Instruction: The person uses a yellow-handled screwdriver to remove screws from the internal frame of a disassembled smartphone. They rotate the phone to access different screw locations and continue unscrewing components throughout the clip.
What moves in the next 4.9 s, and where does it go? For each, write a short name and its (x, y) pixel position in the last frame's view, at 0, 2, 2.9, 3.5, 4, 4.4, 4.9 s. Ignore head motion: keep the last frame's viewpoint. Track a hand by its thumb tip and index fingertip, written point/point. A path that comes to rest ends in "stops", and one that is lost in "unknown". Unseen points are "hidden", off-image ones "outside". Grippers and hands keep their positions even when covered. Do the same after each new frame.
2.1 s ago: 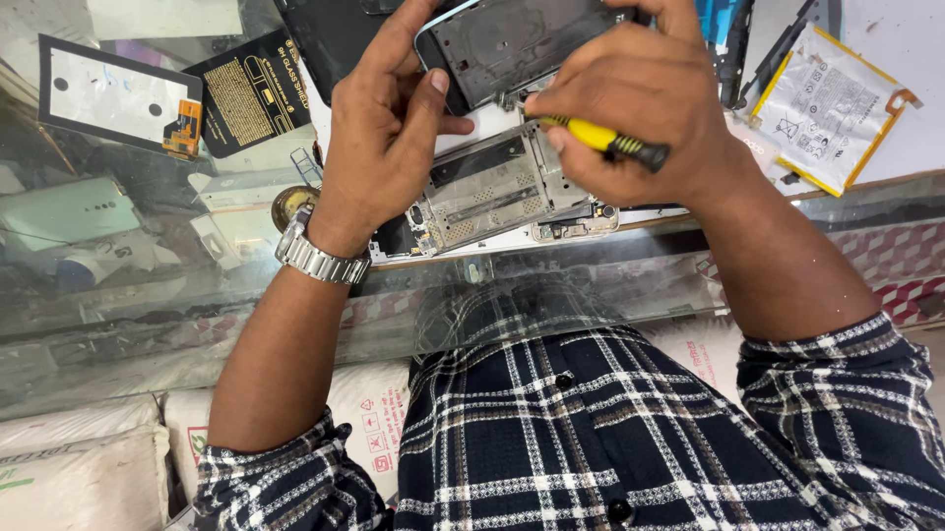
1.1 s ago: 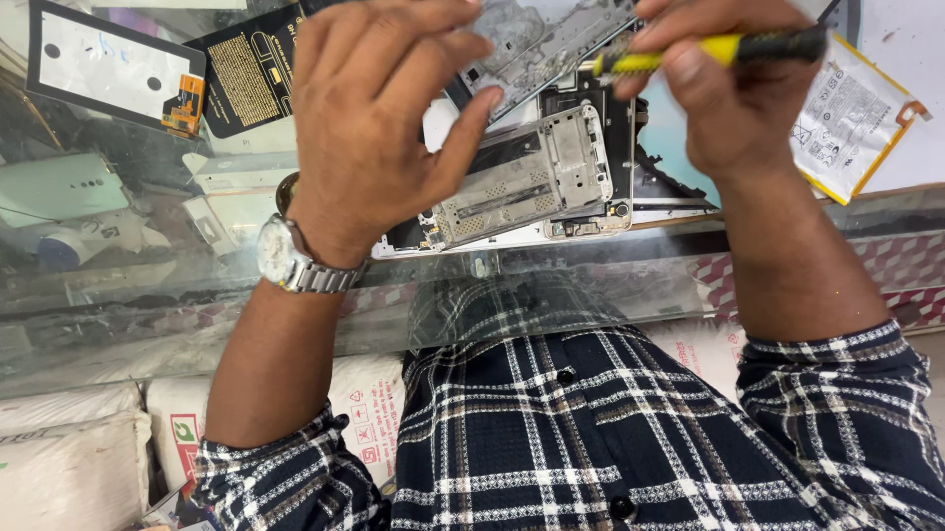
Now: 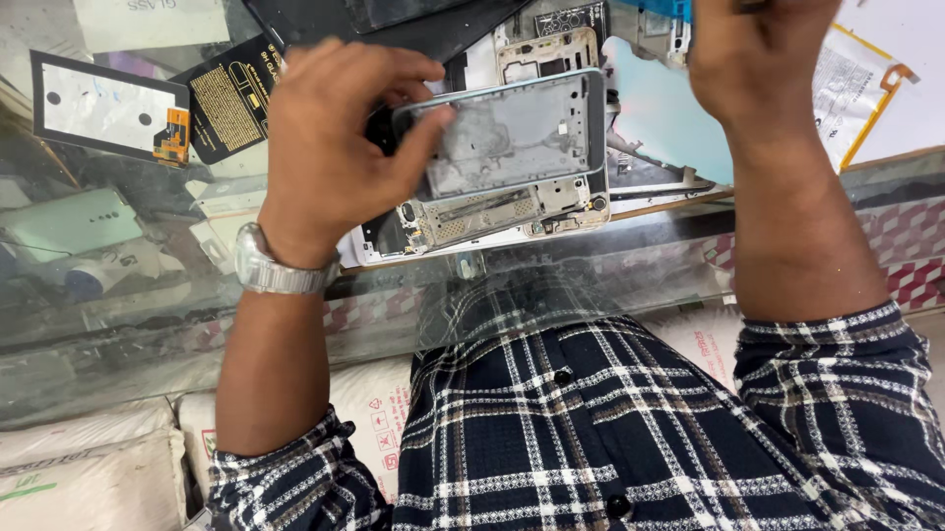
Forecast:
yellow and black screwdriver: hidden hidden (588, 120) (534, 141) (658, 53) (572, 103) (467, 146)
silver and black phone midframe: (495, 211) (463, 81) (440, 84) (442, 79) (443, 79) (485, 49) (477, 37)
left hand: (451, 112)/(420, 77) (453, 103)/(444, 53) (438, 95)/(430, 48) (428, 97)/(423, 45) (438, 83)/(419, 35) (444, 95)/(428, 52) (377, 118)/(386, 86)

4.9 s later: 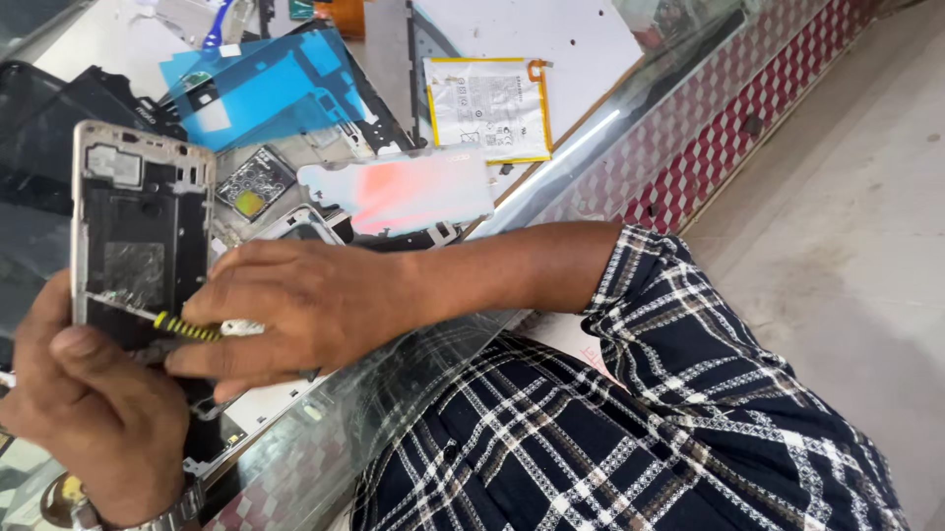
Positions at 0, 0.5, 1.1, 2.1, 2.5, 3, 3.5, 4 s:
yellow and black screwdriver: (199, 329) (202, 347) (308, 300) (274, 340) (238, 363) (278, 346) (282, 350) (297, 337)
silver and black phone midframe: (142, 243) (152, 232) (221, 204) (170, 279) (140, 275) (177, 260) (182, 249) (199, 238)
left hand: (85, 351)/(105, 297) (54, 334)/(96, 264) (122, 192)/(139, 206) (85, 278)/(97, 289) (4, 292)/(55, 311) (105, 293)/(131, 288) (127, 275)/(84, 253) (170, 288)/(102, 239)
right hand: (226, 410)/(166, 363) (226, 422)/(156, 392) (290, 315)/(271, 309) (258, 357)/(240, 354) (227, 373)/(193, 371) (253, 345)/(223, 347) (263, 340)/(227, 350) (273, 331)/(232, 339)

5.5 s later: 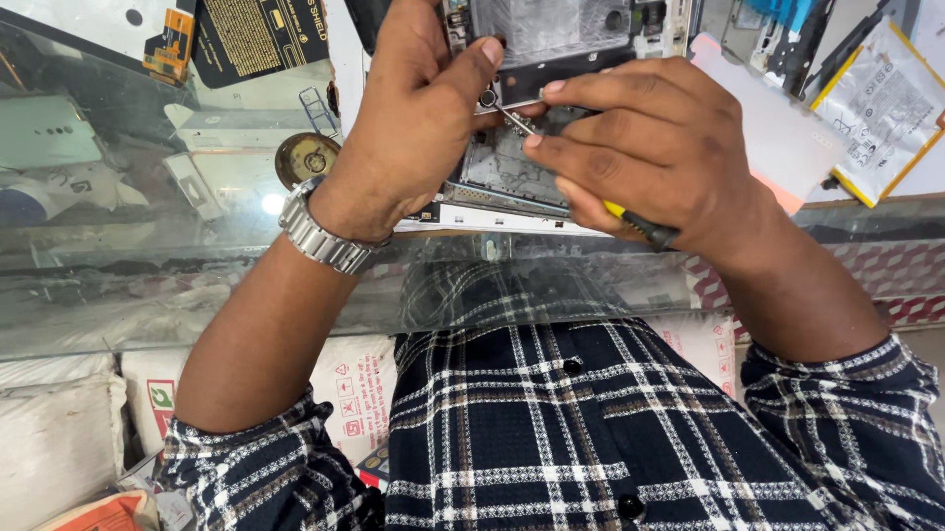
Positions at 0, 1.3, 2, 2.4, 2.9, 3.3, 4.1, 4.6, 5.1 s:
yellow and black screwdriver: (598, 195) (585, 185) (653, 127) (688, 103) (702, 86) (704, 105) (678, 100) (648, 107) (643, 96)
silver and black phone midframe: (561, 35) (561, 24) (576, 23) (588, 6) (606, 30) (603, 26) (593, 35) (586, 45) (586, 54)
left hand: (496, 41)/outside (489, 47)/outside (516, 46)/outside (519, 79)/outside (529, 118)/outside (519, 118)/outside (539, 59)/outside outside (469, 6)/outside
right hand: (548, 161)/(531, 145) (533, 172)/(524, 150) (626, 124)/(580, 120) (623, 96)/(634, 54) (615, 109)/(635, 72) (648, 108)/(651, 84) (632, 108)/(652, 73) (616, 128)/(638, 88) (614, 116)/(632, 78)

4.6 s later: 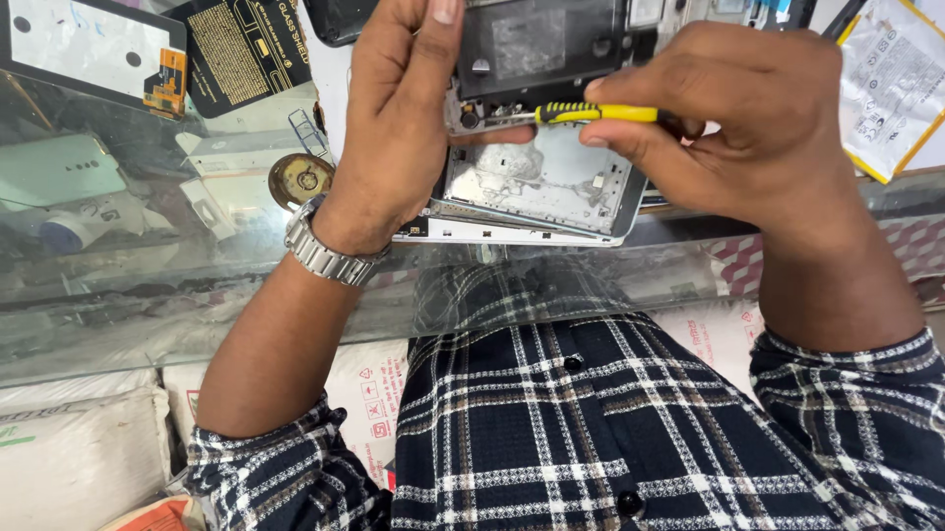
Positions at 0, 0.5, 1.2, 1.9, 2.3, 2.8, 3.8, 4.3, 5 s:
yellow and black screwdriver: (620, 112) (614, 102) (558, 120) (582, 123) (670, 60) (822, 19) (873, 58) (700, 115) (661, 134)
light blue-edged grey phone frame: (537, 177) (537, 177) (537, 177) (537, 177) (537, 177) (537, 177) (603, 101) outside outside
silver and black phone midframe: (554, 56) (555, 64) (540, 63) (546, 52) (501, 11) (587, 69) (530, 26) (563, 55) (554, 51)
white tablet frame: (495, 233) (495, 233) (495, 233) (495, 233) (495, 233) (495, 233) (538, 133) outside outside
left hand: (440, 16)/(483, 3) (436, 28)/outside (436, 11)/outside (416, 4)/outside (446, 22)/outside (529, 95)/(527, 3) (487, 40)/outside (490, 80)/(529, 4) (525, 75)/(544, 74)
right hand: (591, 135)/(607, 95) (588, 123)/(601, 85) (556, 128)/(556, 108) (562, 132)/(555, 119) (632, 72)/(694, 31) (871, 53)/outside (874, 63)/outside (675, 115)/(624, 58) (622, 128)/(616, 103)

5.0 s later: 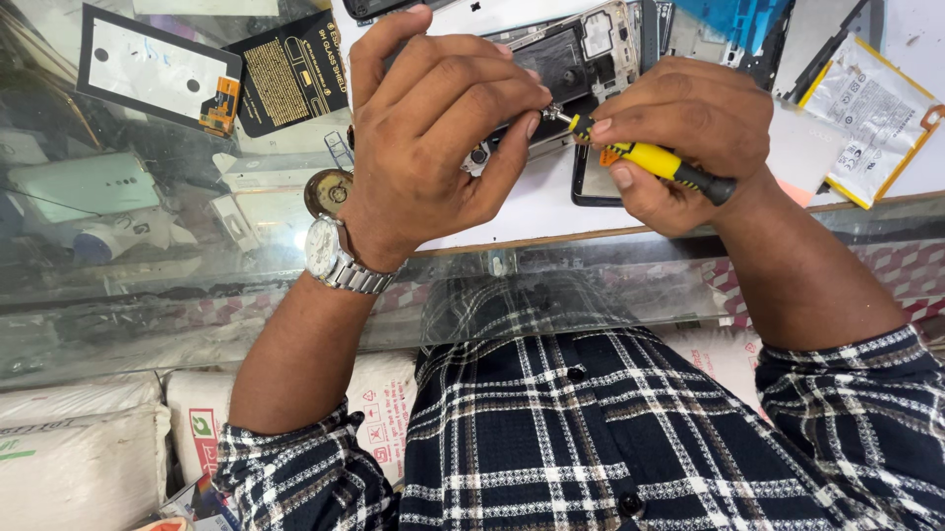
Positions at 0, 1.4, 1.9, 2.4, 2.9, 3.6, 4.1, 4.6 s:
yellow and black screwdriver: (647, 156) (654, 164) (654, 161) (656, 161) (662, 137) (653, 112) (656, 108) (714, 77)
left hand: (523, 106)/(539, 105) (500, 114)/(516, 122) (488, 101)/(499, 102) (500, 121)/(512, 123) (509, 117)/(522, 129) (505, 117)/(513, 129) (503, 113)/(511, 125) (498, 110)/(480, 120)
right hand: (612, 151)/(604, 129) (617, 153)/(606, 134) (612, 163)/(605, 132) (614, 165)/(606, 133) (643, 142)/(607, 110) (641, 117)/(605, 110) (644, 116)/(610, 102) (703, 84)/(672, 70)

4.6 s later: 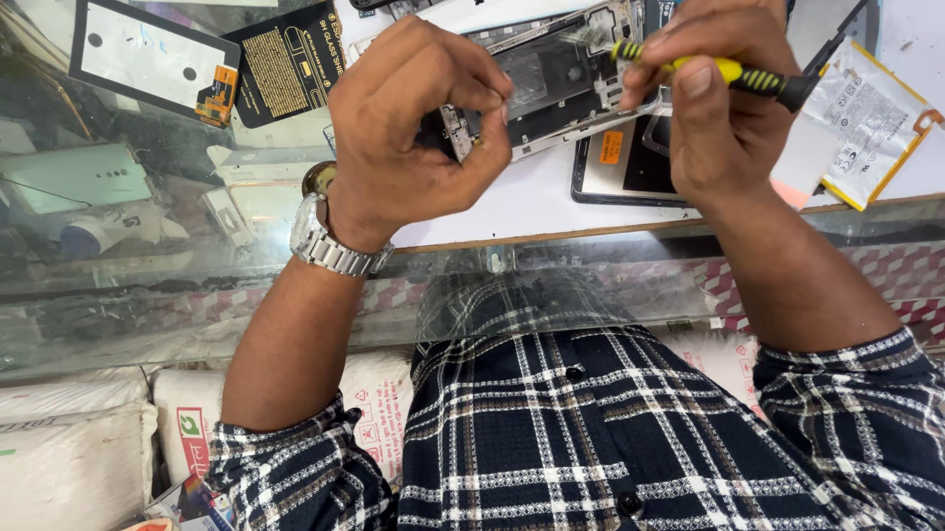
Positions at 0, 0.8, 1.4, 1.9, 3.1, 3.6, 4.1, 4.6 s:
yellow and black screwdriver: (706, 69) (716, 87) (718, 85) (705, 98) (720, 55) (765, 34) (774, 15) (756, 32)
light blue-edged grey phone frame: (502, 35) (502, 35) (502, 35) (502, 35) (647, 80) (652, 95) stops
silver and black phone midframe: (543, 83) (539, 75) (539, 77) (537, 77) (542, 95) (547, 124) (559, 96) (561, 94)
white tablet frame: (465, 18) (465, 18) (465, 18) (465, 18) (526, 24) (550, 22) stops
left hand: (492, 100)/(474, 110) (527, 114)/(518, 114) (530, 114)/(516, 119) (521, 109)/(516, 113) (518, 168)/(507, 66) (529, 197)/(531, 76) (556, 165)/(547, 49) (556, 166)/(551, 55)
right hand: (695, 76)/(665, 63) (668, 121)/(917, 36) (669, 120)/(897, 34) (656, 135)/(866, 57) (647, 86)/outside (742, 71)/outside (709, 58)/outside (698, 72)/(896, 7)

